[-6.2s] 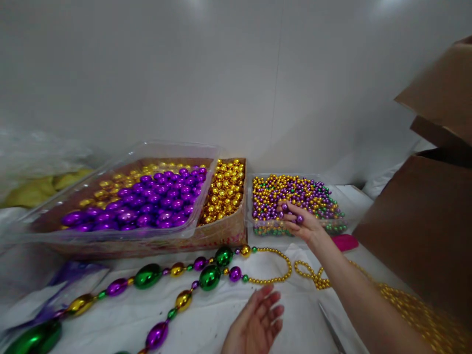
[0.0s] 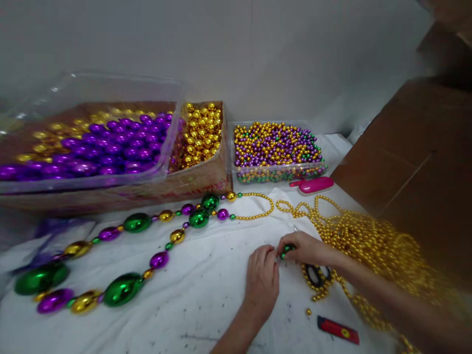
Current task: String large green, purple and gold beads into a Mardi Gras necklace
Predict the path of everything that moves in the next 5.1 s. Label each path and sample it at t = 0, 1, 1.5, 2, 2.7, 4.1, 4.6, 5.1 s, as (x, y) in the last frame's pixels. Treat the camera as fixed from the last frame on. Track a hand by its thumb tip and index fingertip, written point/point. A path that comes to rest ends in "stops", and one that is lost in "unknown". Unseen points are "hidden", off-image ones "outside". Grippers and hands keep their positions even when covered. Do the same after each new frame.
handful of small gold beads: hidden hidden hidden hidden hidden (269, 151) (281, 149) (292, 152)
right hand: (287, 256)/(280, 254) (300, 151)/(301, 150) (296, 154)/(297, 153) (298, 150)/(299, 149) (279, 259)/(271, 256) (265, 156)/(265, 152) (275, 143)/(273, 143) (283, 139)/(278, 144)

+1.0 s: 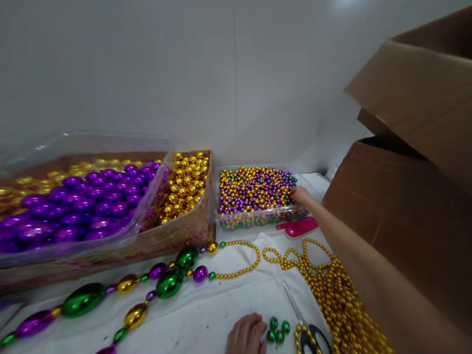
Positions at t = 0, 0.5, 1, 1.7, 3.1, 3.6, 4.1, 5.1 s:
handful of small purple beads: hidden hidden hidden (260, 338) (252, 348) stops
handful of small gold beads: hidden hidden hidden hidden (256, 195) (267, 194) (278, 199) (261, 244)
right hand: (286, 194)/(287, 192) (283, 197)/(284, 195) (284, 194)/(285, 192) (271, 339)/(262, 335) (252, 201)/(253, 197) (262, 190)/(259, 189) (268, 187)/(263, 191) (249, 252)/(250, 252)

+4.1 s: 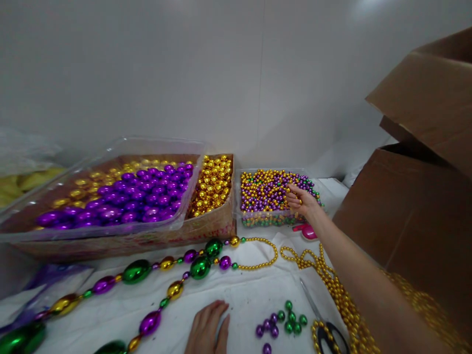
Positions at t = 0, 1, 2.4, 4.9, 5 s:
handful of small gold beads: (296, 199) (281, 239) (275, 307) stops
handful of large gold beads: hidden hidden hidden (244, 215) (247, 238)
right hand: (288, 187)/(283, 191) (270, 245)/(270, 245) (272, 288)/(269, 282) (239, 197)/(227, 207) (243, 220)/(230, 230)

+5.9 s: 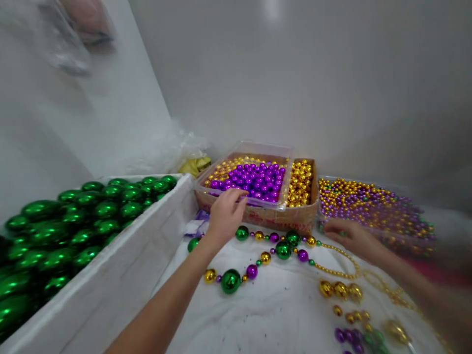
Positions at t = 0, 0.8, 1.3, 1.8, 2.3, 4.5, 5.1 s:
large gold bead: hidden (292, 193) (372, 273) (372, 298) (374, 303) stops
left hand: (246, 199)/(249, 195) (270, 207)/(275, 208) (275, 207)/(271, 205) (274, 208)/(272, 208) (281, 206)/(278, 205) outside/(296, 350) outside
right hand: (327, 234)/(323, 235) (288, 194)/(288, 191) (373, 277)/(366, 264) (377, 309)/(366, 292) (356, 268)/(349, 261) unknown

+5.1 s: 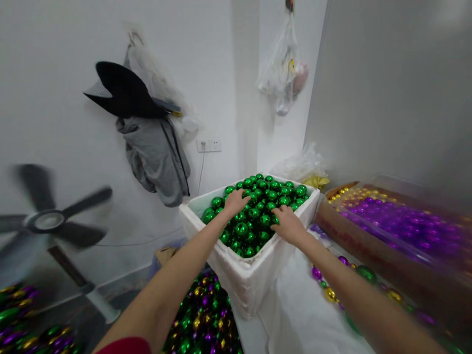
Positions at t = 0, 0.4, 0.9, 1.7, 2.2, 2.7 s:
handful of large green oval beads: hidden hidden hidden (252, 200) (317, 258) outside
handful of large green oval beads: hidden (266, 218) (266, 224) (265, 217) (422, 313) outside
left hand: (250, 196)/(246, 193) (263, 182)/(252, 173) (265, 202)/(256, 196) (270, 204)/(259, 198) unknown
right hand: (273, 225)/(272, 214) (267, 227)/(267, 211) (264, 234)/(265, 219) (260, 227)/(262, 212) (426, 298)/(399, 290) outside

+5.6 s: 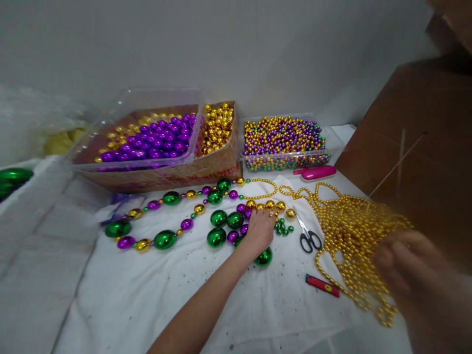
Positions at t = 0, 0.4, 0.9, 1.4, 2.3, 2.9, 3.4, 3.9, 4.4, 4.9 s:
long threading needle: hidden (347, 180) (330, 248) (305, 259) (287, 259) (316, 249) (319, 251) (299, 260) (298, 262) (300, 264)
small green bead: hidden hidden (277, 218) (264, 225) (269, 236) (325, 263) (330, 267) (313, 279) stops
large gold bead: (291, 213) (291, 213) (291, 213) (291, 213) (291, 213) (290, 213) (284, 213) (272, 220) (269, 219) (268, 220)
left hand: (271, 225)/(275, 225) (283, 225)/(288, 227) (278, 220)/(278, 216) (262, 226)/(266, 217) (270, 239)/(269, 231) (293, 210)/(293, 208) (288, 210)/(290, 208) (269, 221)/(268, 213) (271, 225)/(265, 214) (271, 225)/(264, 214)
right hand: (391, 246)/(387, 244) (361, 250)/(364, 247) (345, 259)/(340, 260) (319, 273)/(313, 278) (304, 278)/(301, 285) (331, 269)/(327, 273) (337, 275)/(331, 281) (320, 286)/(315, 293) (318, 288)/(315, 292) (321, 291)/(316, 296)

